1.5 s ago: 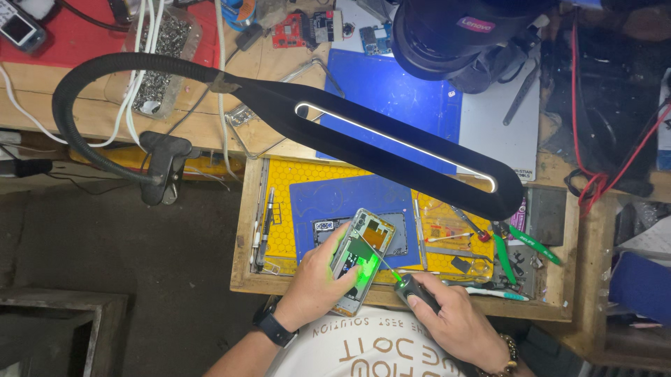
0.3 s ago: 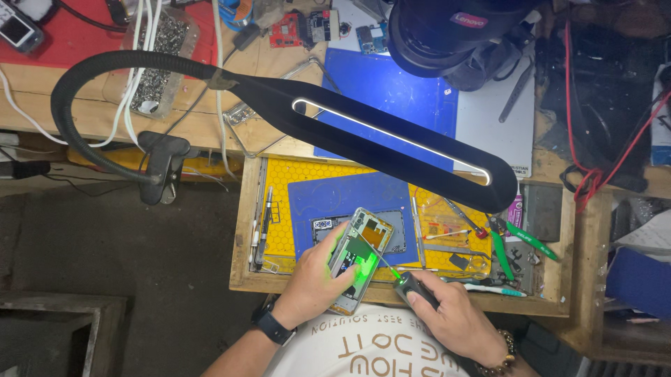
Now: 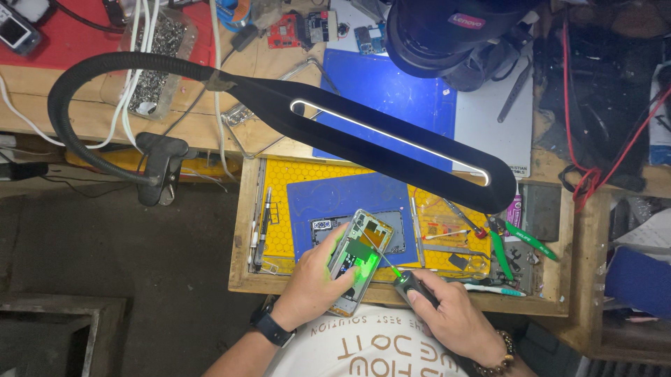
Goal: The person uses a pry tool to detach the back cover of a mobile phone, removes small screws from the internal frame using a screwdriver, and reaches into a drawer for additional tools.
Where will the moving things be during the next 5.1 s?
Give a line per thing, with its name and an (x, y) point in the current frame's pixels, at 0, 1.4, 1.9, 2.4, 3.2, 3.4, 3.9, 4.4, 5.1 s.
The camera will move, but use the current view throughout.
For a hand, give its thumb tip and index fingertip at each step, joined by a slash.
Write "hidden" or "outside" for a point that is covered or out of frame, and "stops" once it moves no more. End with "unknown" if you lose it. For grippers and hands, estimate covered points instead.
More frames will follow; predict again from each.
opened smartphone: (359, 262) (356, 264) (357, 264) (356, 263) (356, 226) (361, 230) (363, 233) (357, 239) (359, 241)
electric screwdriver with green light: (413, 289) (412, 289) (412, 287) (411, 284) (434, 277) (434, 282) (430, 295) (424, 305) (469, 321)
left hand: (355, 270)/(348, 223) (354, 271)/(348, 225) (353, 271)/(349, 225) (353, 274)/(347, 224) (363, 240)/(366, 203) (367, 243)/(373, 208) (367, 253)/(389, 234) (346, 310)/(355, 298) (260, 269)/(267, 253)
right hand: (411, 295)/(404, 277) (410, 294)/(401, 275) (411, 293)/(404, 282) (410, 290)/(402, 280) (440, 277)/(421, 265) (440, 281)/(424, 264) (428, 302)/(420, 277) (429, 307)/(413, 289) (466, 335)/(467, 333)

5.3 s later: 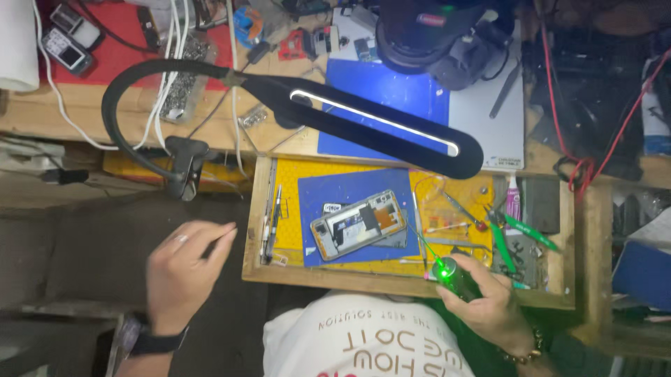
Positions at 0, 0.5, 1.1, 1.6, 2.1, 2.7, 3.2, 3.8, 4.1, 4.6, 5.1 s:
electric screwdriver with green light: (454, 278) (457, 263) (428, 271) (422, 271) (421, 271) (419, 274) (422, 270) (416, 274) (417, 276) (413, 281) (413, 280)
left hand: (229, 238)/(226, 232) (209, 274)/(189, 245) (340, 262)/(325, 210) (350, 261)/(325, 210) (351, 264)/(323, 214) stops
right hand: (444, 290)/(452, 262) (449, 278)/(449, 255) (430, 262)/(420, 265) (423, 261)/(412, 268) (421, 264)/(410, 267) (418, 268)/(407, 263) (423, 264)/(412, 266) (413, 269)/(404, 269) (416, 275)/(403, 265) (410, 281)/(399, 274) (408, 281)/(396, 272)

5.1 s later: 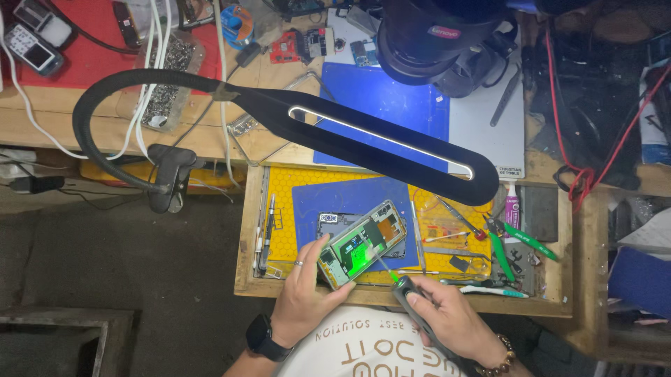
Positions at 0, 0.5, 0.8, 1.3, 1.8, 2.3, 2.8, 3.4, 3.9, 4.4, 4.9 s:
electric screwdriver with green light: (414, 297) (410, 300) (406, 300) (402, 299) (414, 290) (407, 294) (395, 298) (392, 297) (394, 292) (419, 283) (429, 281)
left hand: (350, 286)/(323, 235) (349, 285)/(320, 233) (351, 285)/(315, 230) (351, 285)/(316, 229) (351, 286)/(315, 230) (350, 284)/(315, 228) (349, 283)/(308, 224) stops
right hand: (410, 300)/(397, 289) (405, 303)/(393, 294) (401, 303)/(391, 296) (398, 303)/(388, 295) (412, 286)/(402, 288) (405, 298)/(391, 283) (393, 306)/(389, 288) (388, 304)/(384, 287) (389, 297)/(388, 279) (414, 282)/(406, 276) (426, 276)/(417, 272)

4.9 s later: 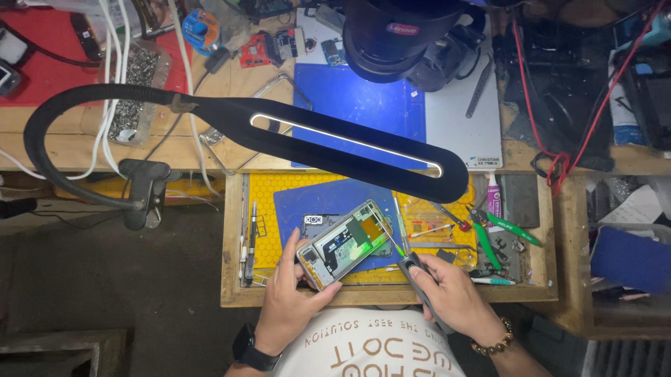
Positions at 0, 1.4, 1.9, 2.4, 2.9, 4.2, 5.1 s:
opened smartphone: (344, 245) (345, 243) (346, 244) (345, 242) (353, 235) (353, 229) (352, 240)
electric screwdriver with green light: (417, 275) (433, 283) (432, 285) (437, 288) (425, 286) (414, 268) (421, 302)
left hand: (337, 286)/(295, 229) (336, 282)/(308, 233) (335, 282)/(309, 234) (335, 283)/(307, 234) (336, 281)/(311, 237) outside (348, 288)/(337, 268)
right hand: (414, 271)/(405, 268) (429, 280)/(421, 280) (430, 283)/(423, 281) (434, 285)/(426, 285) (427, 281)/(417, 271) (391, 276)/(379, 254) (425, 304)/(408, 295)

